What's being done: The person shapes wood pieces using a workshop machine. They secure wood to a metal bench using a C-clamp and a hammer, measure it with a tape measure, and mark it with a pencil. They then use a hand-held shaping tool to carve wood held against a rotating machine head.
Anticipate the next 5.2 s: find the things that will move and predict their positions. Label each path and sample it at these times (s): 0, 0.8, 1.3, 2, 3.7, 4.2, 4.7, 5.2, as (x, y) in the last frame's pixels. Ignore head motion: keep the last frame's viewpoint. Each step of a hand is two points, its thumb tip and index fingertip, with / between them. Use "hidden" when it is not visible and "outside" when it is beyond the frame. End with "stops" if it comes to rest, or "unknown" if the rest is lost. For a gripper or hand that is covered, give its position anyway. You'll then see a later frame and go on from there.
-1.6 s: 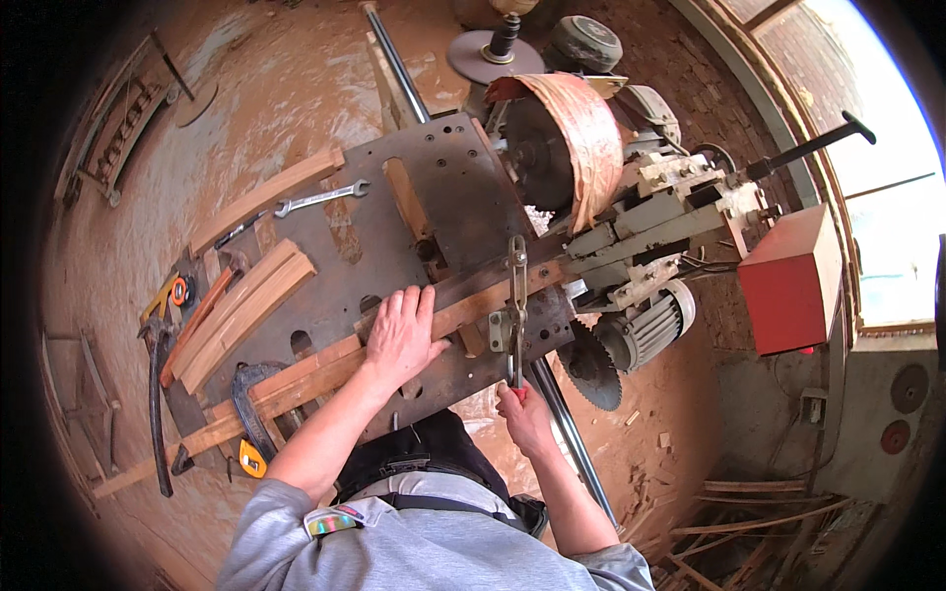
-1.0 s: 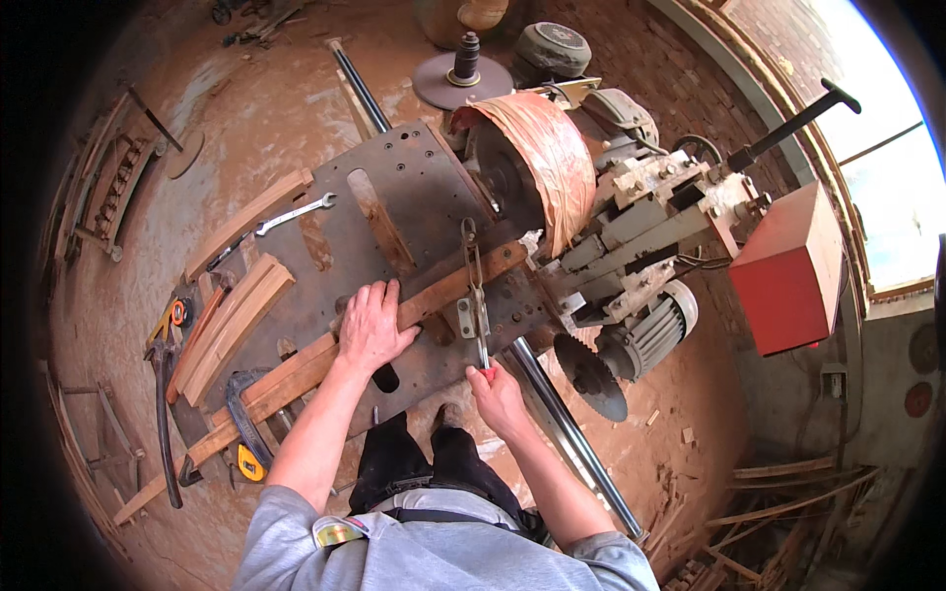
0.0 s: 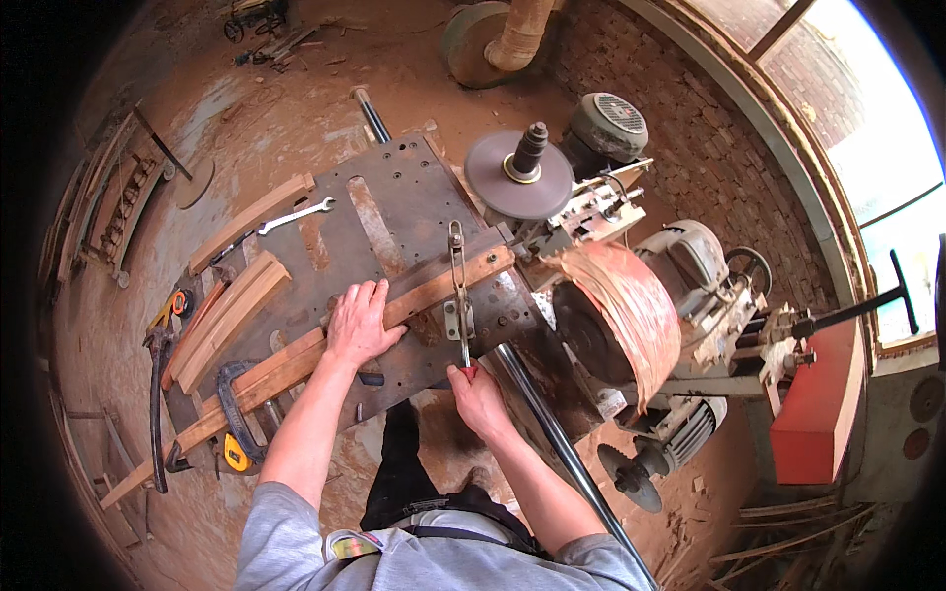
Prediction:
dark brown wood piece: (415, 275) (379, 206) (369, 198) (238, 258) (270, 468) (288, 429) (295, 426) (295, 426)
light tan wood piece: (234, 322) (234, 322) (234, 322) (234, 322) (234, 322) (234, 322) (234, 322) (332, 519)
metal toggle clamp with red handle: (461, 300) (410, 212) (368, 183) (350, 213) (577, 521) (579, 528) (584, 542) (582, 546)
slotted metal sliding table: (347, 284) (316, 217) (272, 222) (265, 248) (395, 484) (396, 498) stops
left hand: (398, 331)/(382, 281) (355, 242)/(344, 201) (359, 190)/(355, 191) (214, 287)/(220, 264) (287, 508)/(259, 479) (296, 463)/(274, 443) (332, 558)/(314, 545) (335, 555)/(320, 543)
right hand: (449, 367)/(455, 372) (394, 267)/(402, 279) (370, 227)/(374, 240) (359, 247)/(364, 254) (574, 572)/(575, 570) (575, 573)/(576, 574) (580, 580)/(583, 583) (581, 582)/(583, 584)

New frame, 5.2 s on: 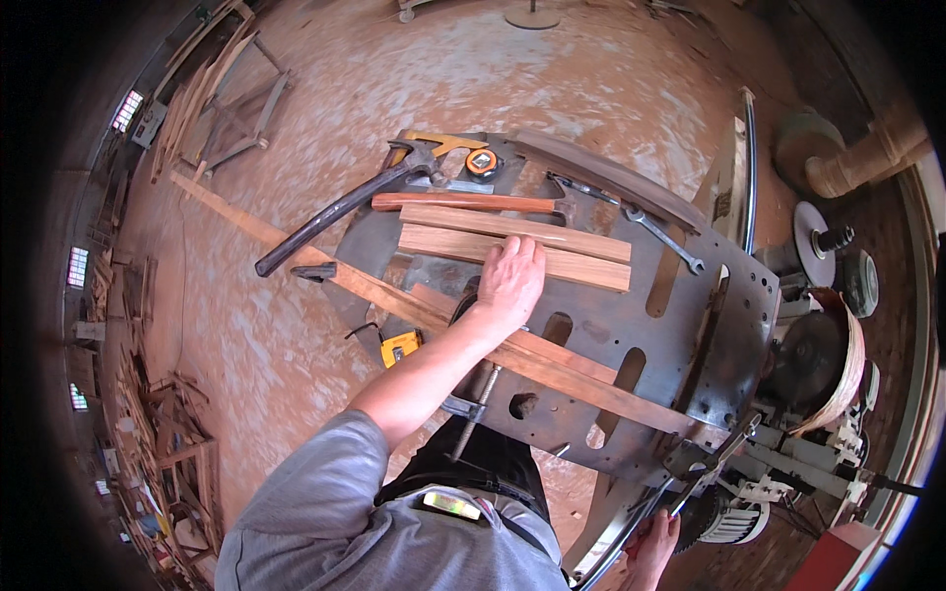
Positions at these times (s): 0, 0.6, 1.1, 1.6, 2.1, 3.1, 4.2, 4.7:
light tan wood piece: (516, 257) (514, 262) (509, 249) (552, 299) (608, 310) (685, 385) (708, 375) (713, 349)
metal toggle clamp with red handle: (709, 470) (707, 466) (711, 462) (713, 460) (738, 444) (729, 453) (723, 432) (738, 402)
slotted metal sliding table: (569, 310) (569, 310) (569, 310) (569, 310) (569, 310) (569, 310) (642, 303) (655, 282)
left hand: (532, 267)/(533, 245) (493, 270)/(493, 239) (482, 255)/(493, 232) (535, 287)/(540, 317) (614, 316)/(605, 332) (706, 397)/(703, 377) (701, 409)/(722, 367) (703, 377)/(732, 338)
right hand: (664, 509)/(659, 515) (662, 508)/(657, 513) (667, 501)/(661, 508) (669, 503)/(664, 505) (692, 494)/(684, 499) (679, 516)/(697, 506) (680, 465)/(675, 461) (696, 440)/(694, 436)

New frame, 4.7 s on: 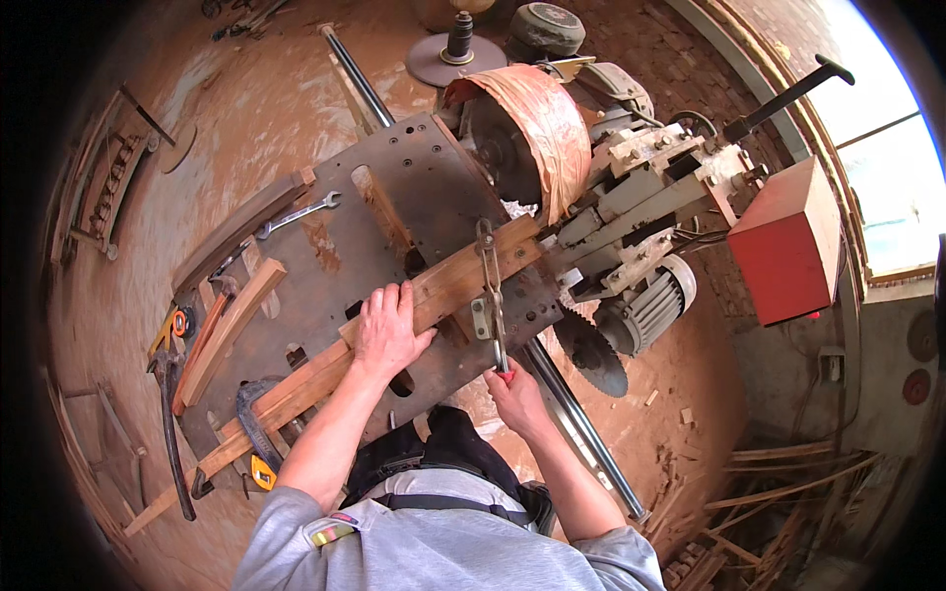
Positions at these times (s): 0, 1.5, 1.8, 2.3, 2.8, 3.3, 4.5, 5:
light tan wood piece: (440, 282) (370, 157) (365, 142) (350, 116) (351, 112) (284, 120) (274, 176) (351, 260)
metal toggle clamp with red handle: (494, 300) (384, 130) (374, 109) (353, 83) (327, 58) (321, 68) (318, 92) (457, 251)
slotted metal sliding table: (359, 293) (302, 156) (296, 134) (281, 111) (271, 97) (251, 133) (257, 178) (333, 258)
left hand: (428, 333)/(406, 284) (335, 163)/(322, 127) (324, 138)/(315, 106) (308, 112)/(300, 85) (323, 72)/(318, 79) (243, 91)/(249, 94) (215, 171)/(220, 166) (297, 280)/(286, 281)
right hand: (485, 374)/(493, 364) (367, 178)/(377, 185) (356, 153)/(366, 159) (336, 120)/(347, 131) (319, 82)/(325, 92) (319, 95)/(321, 101) (325, 117)/(327, 125) (456, 308)/(462, 325)

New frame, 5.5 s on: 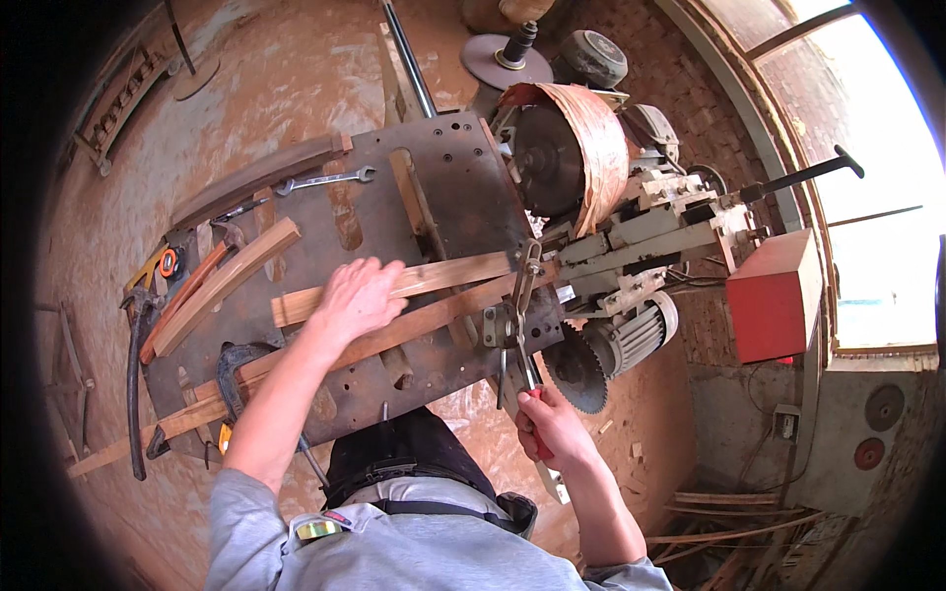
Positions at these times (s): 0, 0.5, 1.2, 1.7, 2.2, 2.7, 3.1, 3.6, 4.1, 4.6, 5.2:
light tan wood piece: (395, 285) (470, 296) (461, 300) (473, 311) (466, 300) (466, 300) (466, 300) (456, 281) (437, 244) (414, 191) (395, 117)
yellow tape measure: (226, 439) (226, 439) (226, 439) (226, 439) (222, 480) (148, 398) (164, 357) stops
metal toggle clamp with red handle: (522, 318) (509, 336) (509, 332) (527, 360) (519, 359) (525, 350) (523, 321) (514, 308) (500, 264) (472, 208) (433, 99)
slotted metal sliding table: (362, 273) (340, 307) (340, 307) (340, 307) (340, 307) (340, 307) (340, 307) (357, 275) (349, 239) (338, 189) (330, 111)
left hand: (399, 304)/(391, 273) (464, 298)/(452, 289) (444, 291)/(444, 287) (430, 341)/(428, 324) (253, 487)/(227, 463) (166, 392)/(148, 388) (287, 331)/(269, 300) (437, 327)/(426, 271) (425, 288)/(423, 235) (397, 225)/(396, 174) (369, 122)/(370, 84)
right hand: (520, 392)/(525, 404) (508, 431)/(528, 400) (515, 426)/(530, 397) (514, 426)/(520, 415) (510, 414)/(505, 416) (511, 415)/(505, 413) (500, 393)/(499, 387) (493, 375)/(496, 374) (484, 335)/(493, 330) (454, 271)/(463, 273) (412, 141)/(418, 155)

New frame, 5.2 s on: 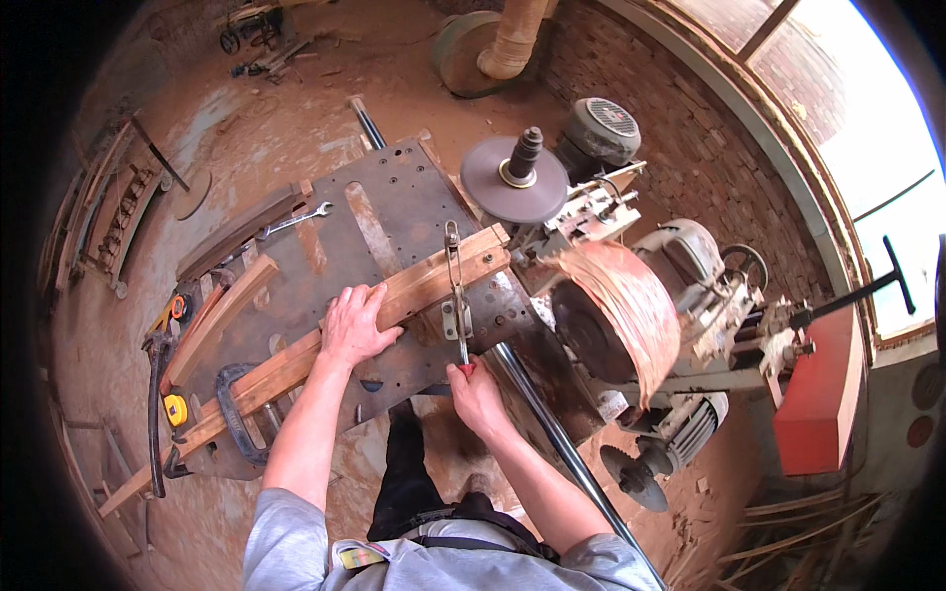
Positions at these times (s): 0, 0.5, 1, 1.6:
light tan wood piece: (415, 278) (392, 230) (383, 208) (310, 211)
metal toggle clamp with red handle: (457, 298) (415, 226) (375, 181) (361, 195)
slotted metal sliding table: (344, 287) (321, 231) (297, 203) (271, 234)
left hand: (395, 333)/(381, 286) (357, 258)/(348, 217) (353, 193)/(348, 192) (270, 209)/(282, 207)
right hand: (450, 364)/(459, 367) (403, 284)/(416, 288) (372, 217)/(383, 236) (369, 233)/(374, 246)

